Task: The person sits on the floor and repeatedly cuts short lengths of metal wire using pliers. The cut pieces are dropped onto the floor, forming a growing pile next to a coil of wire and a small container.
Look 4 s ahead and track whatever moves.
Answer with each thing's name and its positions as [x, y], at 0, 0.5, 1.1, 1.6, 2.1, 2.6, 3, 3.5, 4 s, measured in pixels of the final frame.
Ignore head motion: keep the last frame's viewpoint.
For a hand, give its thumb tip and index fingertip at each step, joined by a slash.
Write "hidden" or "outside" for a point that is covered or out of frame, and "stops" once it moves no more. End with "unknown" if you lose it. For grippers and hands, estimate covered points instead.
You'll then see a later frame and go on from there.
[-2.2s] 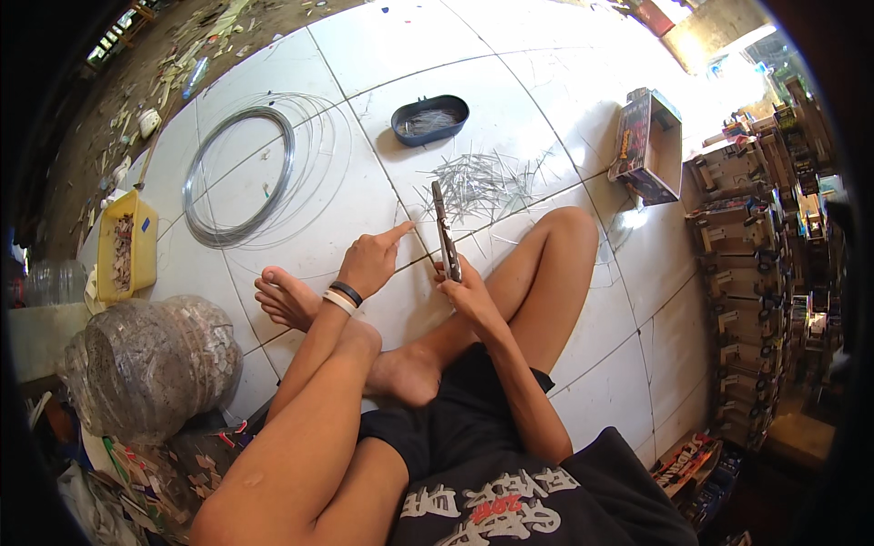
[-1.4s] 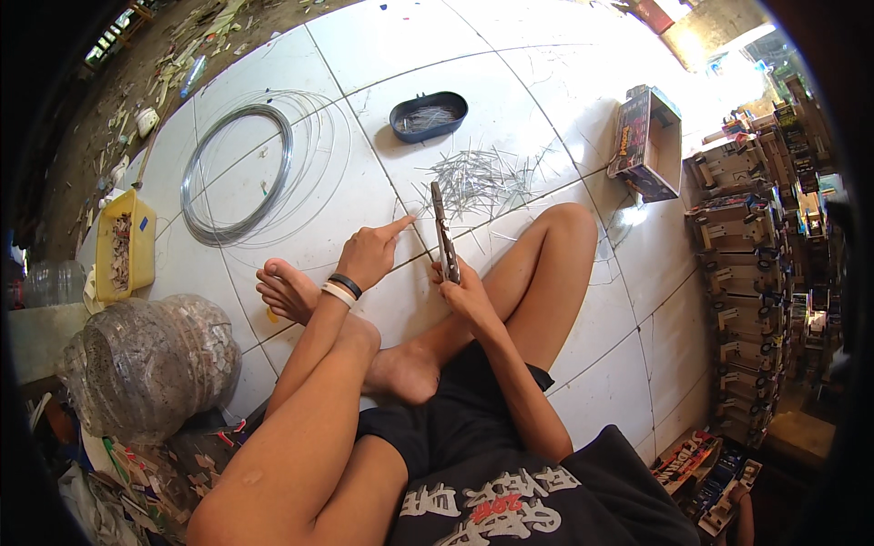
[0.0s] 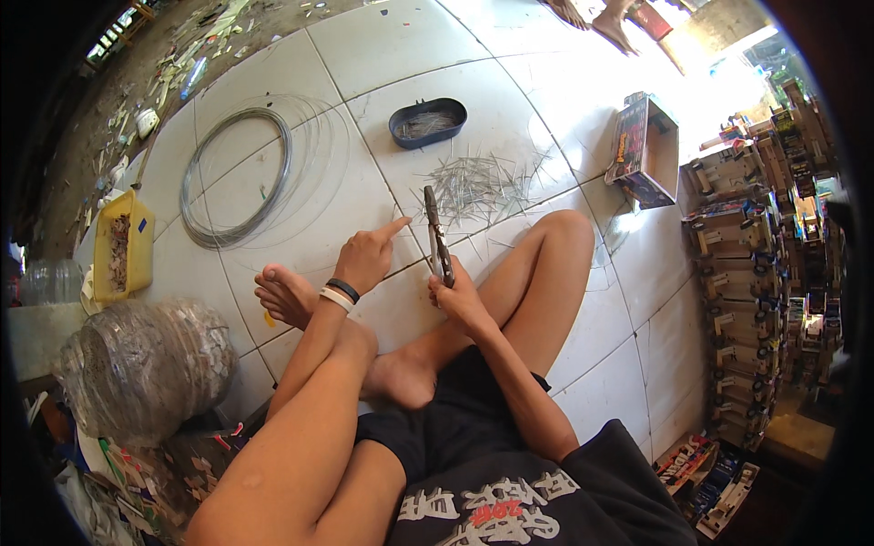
metal pliers: [437, 235] [459, 226] [451, 231] [484, 224] [462, 228] [456, 231] [455, 230] [465, 223] [435, 240]
thin metal wire strand: [404, 224] [392, 227] [401, 230] [406, 243] [399, 241] [395, 244] [393, 243] [390, 240] [396, 237]
left hand: [390, 240]/[406, 219] [388, 231]/[389, 235] [396, 233]/[399, 235] [401, 244]/[406, 245] [393, 246]/[400, 248] stops
right hand: [429, 275]/[431, 263] [446, 259]/[463, 235] [440, 272]/[454, 238] [462, 255]/[478, 230] [452, 264]/[470, 230] [447, 275]/[450, 263] [440, 270]/[446, 256] [451, 252]/[462, 238] [430, 277]/[438, 252]

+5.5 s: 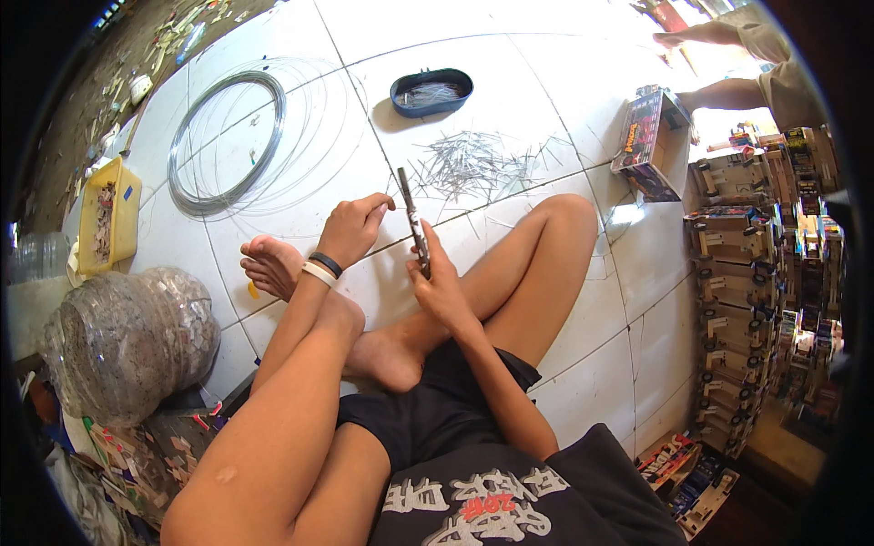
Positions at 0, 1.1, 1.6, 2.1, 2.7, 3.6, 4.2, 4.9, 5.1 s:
metal pliers: [414, 221] [447, 203] [446, 215] [453, 199] [438, 205] [426, 213] stops
right hand: [410, 265]/[423, 223] [433, 240]/[454, 204] [424, 245]/[430, 234] [438, 230]/[441, 232] [422, 241]/[433, 218] [413, 255]/[425, 226] [412, 261]/[420, 229] [416, 255]/[423, 233] [416, 252]/[425, 227]

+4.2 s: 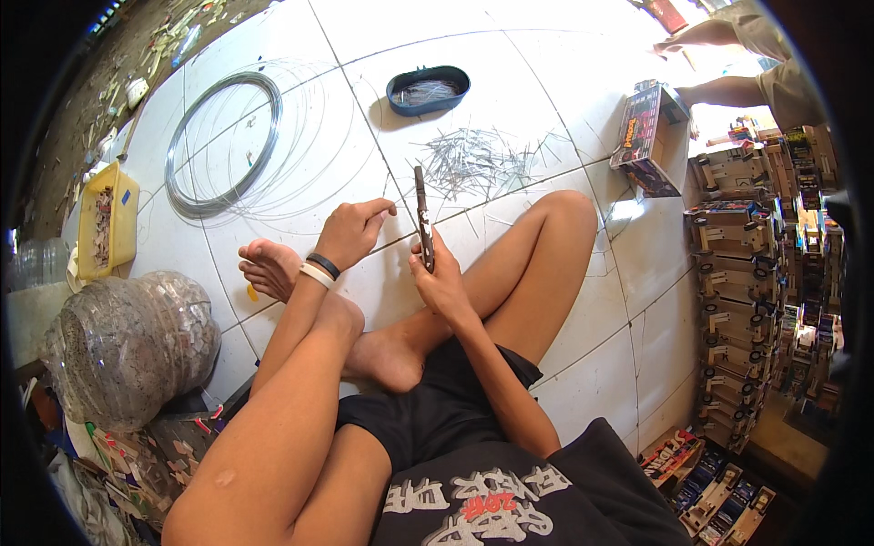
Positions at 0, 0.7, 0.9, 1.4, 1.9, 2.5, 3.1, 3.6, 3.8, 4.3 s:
metal pliers: [423, 218] [423, 216] [423, 213] [423, 213] [421, 212] [450, 191] [430, 205] [423, 209] [429, 206] [410, 218]
right hand: [411, 260]/[419, 229] [415, 254]/[422, 232] [415, 251]/[424, 226] [416, 246]/[423, 246] [416, 249]/[421, 246] [440, 219]/[444, 219] [420, 235]/[429, 217] [414, 242]/[422, 234] [421, 239]/[430, 230] [407, 249]/[418, 222]

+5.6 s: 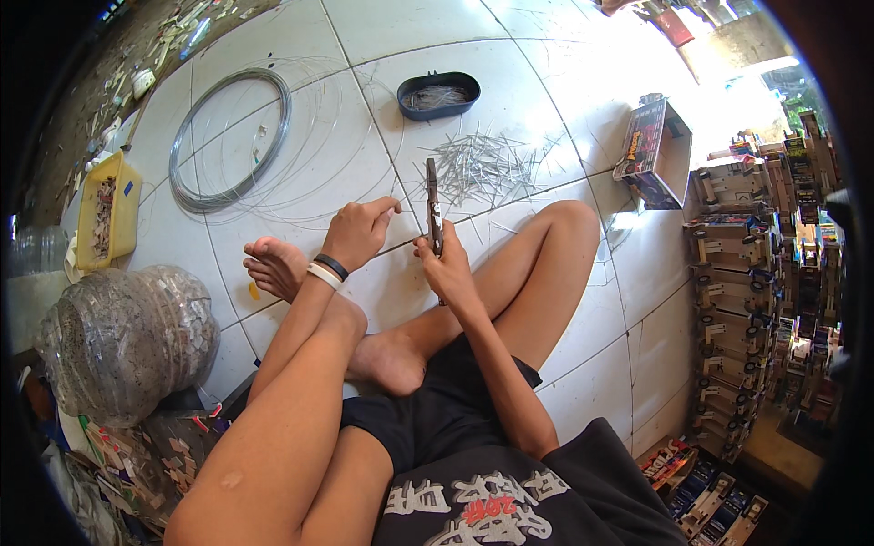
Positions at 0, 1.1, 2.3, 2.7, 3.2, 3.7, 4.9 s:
right hand: [420, 239]/[428, 225] [435, 232]/[445, 216] [427, 230]/[433, 218] [430, 232]/[439, 223] [433, 236]/[448, 211] [426, 239]/[444, 210] [427, 233]/[442, 218]

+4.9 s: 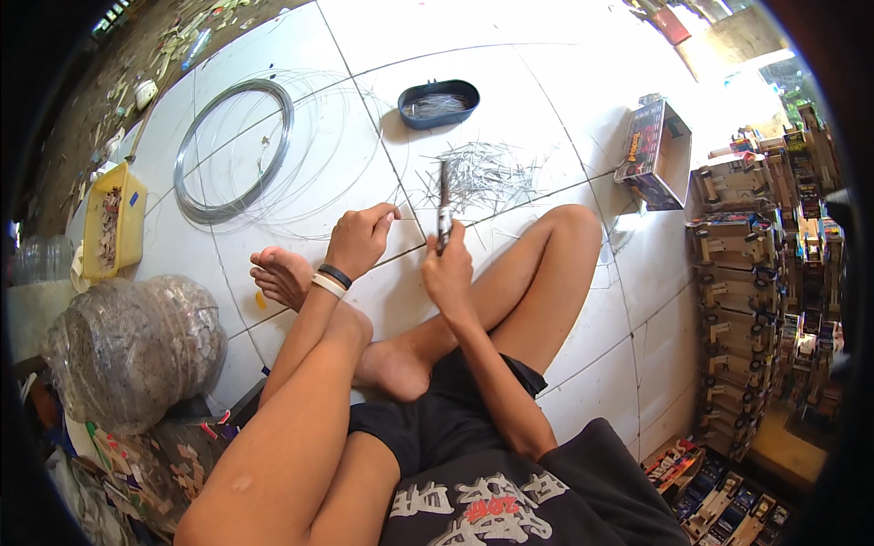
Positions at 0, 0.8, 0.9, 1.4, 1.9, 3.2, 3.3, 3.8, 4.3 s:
metal pliers: [444, 210] [457, 197] [456, 200] [440, 212] [442, 214] [412, 230] [412, 231] [430, 217] [409, 227]
right hand: [431, 240]/[445, 225] [443, 222]/[453, 205] [441, 225]/[450, 207] [428, 242]/[434, 239] [432, 243]/[441, 236] [406, 264]/[412, 243] [404, 269]/[408, 249] [425, 249]/[434, 236] [409, 261]/[419, 224]

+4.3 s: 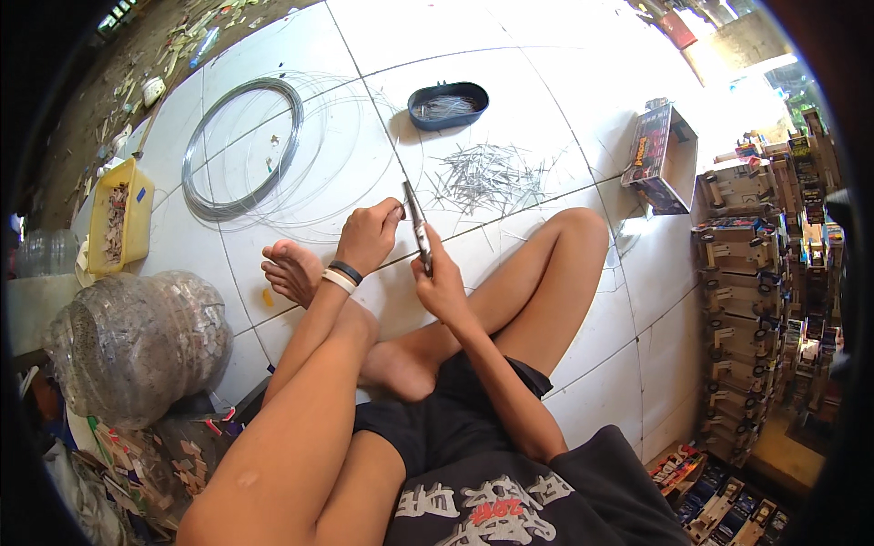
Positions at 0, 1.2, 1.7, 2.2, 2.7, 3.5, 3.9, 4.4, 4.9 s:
metal pliers: [418, 228] [441, 212] [442, 213] [461, 208] [464, 190] [452, 209] stops
right hand: [417, 262]/[428, 225] [430, 247]/[447, 209] [431, 245]/[441, 227] [447, 236]/[466, 208] [452, 220]/[469, 192] [440, 239]/[448, 232] [445, 241]/[450, 229] [446, 244]/[447, 230] [444, 237]/[451, 226]

